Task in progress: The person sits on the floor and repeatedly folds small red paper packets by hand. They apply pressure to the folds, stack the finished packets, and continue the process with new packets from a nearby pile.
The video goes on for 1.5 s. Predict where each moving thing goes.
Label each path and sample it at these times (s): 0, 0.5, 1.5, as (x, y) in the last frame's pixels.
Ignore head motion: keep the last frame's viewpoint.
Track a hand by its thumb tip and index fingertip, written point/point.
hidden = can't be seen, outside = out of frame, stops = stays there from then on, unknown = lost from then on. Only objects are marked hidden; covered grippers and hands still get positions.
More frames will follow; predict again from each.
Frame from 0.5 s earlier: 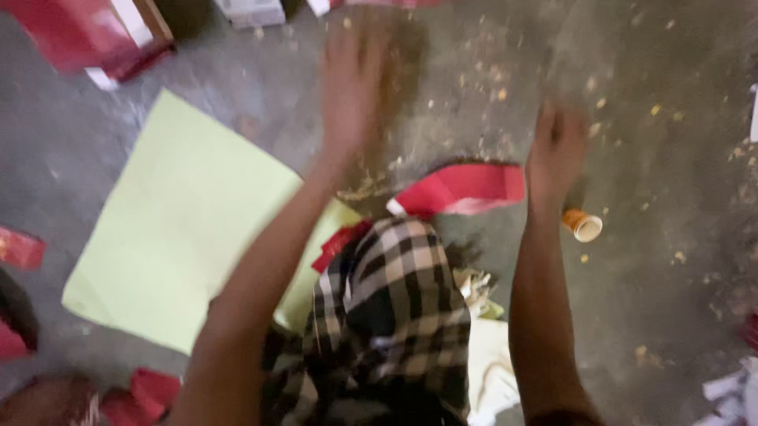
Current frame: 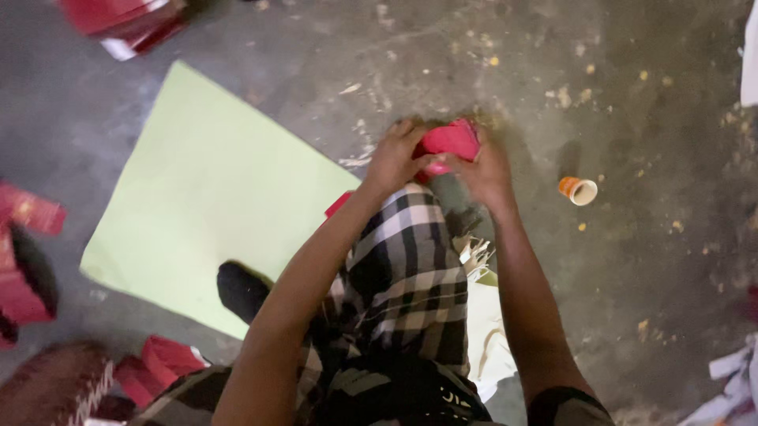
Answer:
stack of red paper packets: (448, 144) (197, 309) (182, 265)
left hand: (440, 153)/(443, 112) (233, 289)/(219, 241) (243, 247)/(200, 232)
right hand: (445, 155)/(465, 126) (270, 253)/(264, 214) (226, 223)/(215, 177)

